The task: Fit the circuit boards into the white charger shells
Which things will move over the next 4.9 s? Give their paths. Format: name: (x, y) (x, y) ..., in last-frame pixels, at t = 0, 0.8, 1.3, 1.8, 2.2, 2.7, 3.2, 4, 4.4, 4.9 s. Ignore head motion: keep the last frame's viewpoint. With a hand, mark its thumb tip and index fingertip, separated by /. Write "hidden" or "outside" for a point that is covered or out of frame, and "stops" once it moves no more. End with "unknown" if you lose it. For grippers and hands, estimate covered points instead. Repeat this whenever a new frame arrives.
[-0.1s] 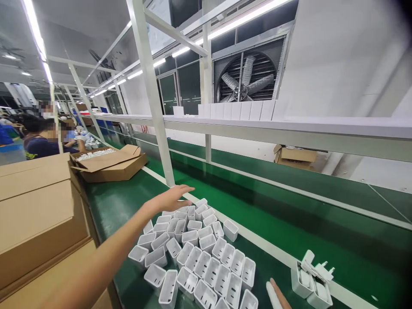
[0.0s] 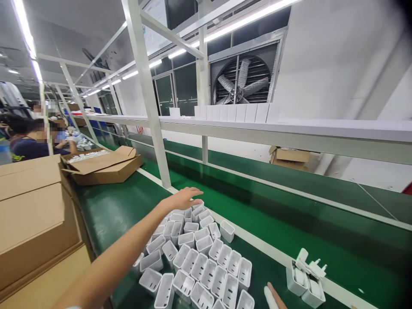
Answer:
white charger shell: (245, 301) (245, 301) (245, 301) outside outside outside outside outside outside outside
left hand: (201, 202)/(201, 196) outside/(258, 308) (268, 246)/(248, 248) outside outside outside outside/(304, 298) outside/(316, 306) outside outside/(316, 308)

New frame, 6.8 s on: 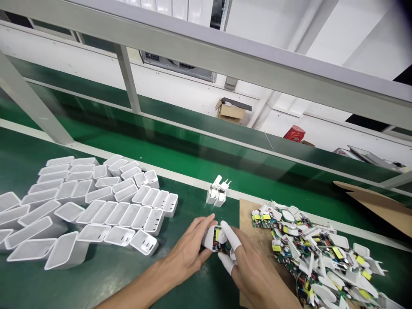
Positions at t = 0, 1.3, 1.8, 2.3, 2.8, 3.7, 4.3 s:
circuit board with white plug cap: (219, 239) (219, 238) (220, 239) (221, 239) (221, 238) (219, 240) (210, 230)
left hand: (207, 246)/(214, 215) (206, 245)/(215, 215) (207, 248)/(214, 216) (209, 248)/(215, 216) (210, 248)/(216, 216) (209, 247)/(216, 217) (213, 230)/(205, 207)
right hand: (232, 252)/(221, 225) (234, 253)/(225, 222) (231, 253)/(225, 219) (238, 256)/(227, 221) (236, 255)/(226, 222) (227, 250)/(220, 225) (223, 243)/(214, 232)

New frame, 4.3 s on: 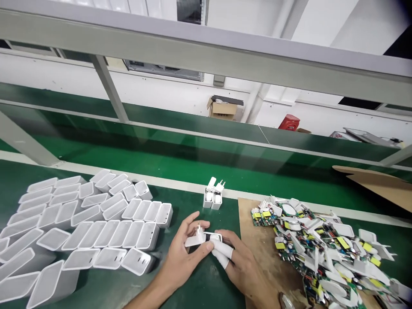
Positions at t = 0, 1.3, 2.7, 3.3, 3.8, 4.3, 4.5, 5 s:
white charger shell: (211, 240) (210, 242) (194, 201) (199, 201) stops
circuit board with white plug cap: (206, 239) (205, 238) (195, 194) (200, 195) stops
white charger shell: (137, 262) (137, 262) (137, 262) (138, 264) (200, 236) (201, 245) (203, 244) (199, 242)
circuit board with white plug cap: hidden hidden hidden hidden hidden (299, 211) (279, 225) (218, 231)
left hand: (209, 239)/(199, 214) (196, 227)/(196, 215) (195, 213)/(194, 178) (142, 261)/(142, 244) (203, 251)/(204, 249) (208, 265)/(208, 248) (208, 264)/(206, 251) (205, 260)/(202, 244)
right hand: (222, 251)/(211, 241) (222, 256)/(209, 241) (223, 260)/(219, 247) (225, 272)/(221, 258) (268, 261)/(261, 244) (312, 217)/(297, 204) (283, 222)/(274, 205) (229, 257)/(224, 234)

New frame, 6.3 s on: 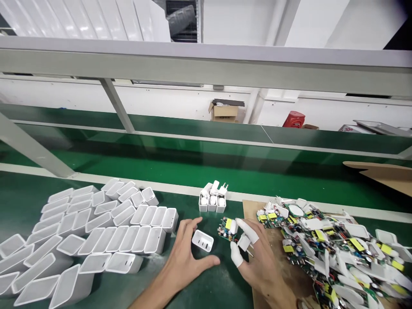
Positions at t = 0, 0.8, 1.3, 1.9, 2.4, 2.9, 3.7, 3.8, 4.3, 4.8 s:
white charger shell: (203, 241) (214, 233) (202, 243) (203, 241) (205, 243) (205, 243) (205, 243) (205, 242) (211, 244) (213, 241)
circuit board with white plug cap: (227, 228) (222, 227) (223, 234) (213, 242) (212, 243) (211, 242) (210, 242) (211, 242) (207, 245) (208, 240)
left hand: (208, 253)/(201, 219) (213, 256)/(208, 219) (205, 260)/(203, 216) (205, 248)/(204, 215) (206, 249)/(206, 216) (206, 249)/(207, 216) (209, 251)/(207, 217) (209, 252)/(208, 217) (209, 251)/(207, 218) (212, 257)/(199, 216)
right hand: (240, 241)/(238, 221) (234, 238)/(238, 219) (234, 249)/(241, 225) (229, 261)/(223, 236) (228, 258)/(220, 234) (228, 256)/(220, 232) (230, 255)/(219, 229) (229, 255)/(219, 230) (223, 258)/(212, 244) (225, 257)/(210, 242)

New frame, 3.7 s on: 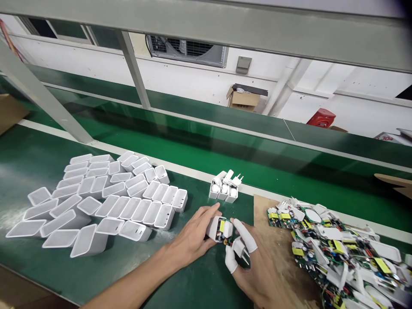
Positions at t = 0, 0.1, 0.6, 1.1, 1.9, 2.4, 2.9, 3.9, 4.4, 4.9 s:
white charger shell: (214, 191) (214, 191) (214, 191) (214, 191) (214, 191) (214, 191) (214, 191) (218, 194) (220, 156) (170, 137)
circuit board with white plug cap: (216, 186) (216, 186) (216, 186) (216, 186) (216, 186) (216, 186) (216, 186) (219, 185) (221, 150) (170, 132)
white charger shell: (215, 228) (215, 228) (223, 235) (229, 229) (228, 232) (234, 255) (227, 255) (208, 183) (210, 148) (164, 135)
circuit board with white plug cap: (223, 230) (224, 230) (219, 235) (225, 227) (223, 229) (235, 239) (225, 249) (210, 174) (209, 140) (164, 130)
pair of assembled white chargers: (229, 188) (229, 188) (229, 188) (229, 188) (229, 188) (229, 188) (229, 188) (228, 193) (227, 158) (179, 136)
left hand: (216, 236)/(219, 204) (216, 236)/(220, 204) (218, 236)/(218, 204) (220, 243)/(211, 202) (210, 220)/(216, 215) (226, 245)/(217, 215) (213, 231)/(214, 201) (227, 207)/(204, 162) (221, 163)/(203, 138) unknown
right hand: (240, 245)/(233, 219) (238, 245)/(232, 219) (230, 246)/(222, 231) (232, 245)/(220, 228) (229, 242)/(222, 228) (236, 233)/(224, 229) (234, 234)/(230, 220) (223, 212)/(230, 195) (218, 216)/(222, 197) (223, 215)/(226, 197)

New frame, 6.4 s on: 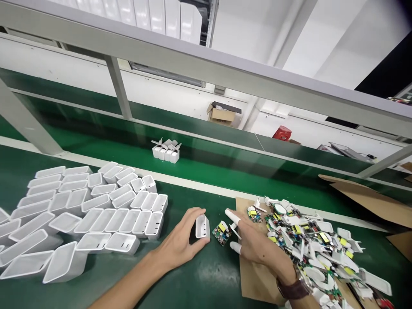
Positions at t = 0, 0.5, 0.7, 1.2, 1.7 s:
circuit board with white plug cap: (223, 233) (220, 227) (227, 223) (221, 225) (219, 225)
left hand: (203, 236)/(205, 212) (203, 240)/(207, 206) (206, 239)/(206, 204) (208, 236)/(210, 204) (209, 237)/(211, 205)

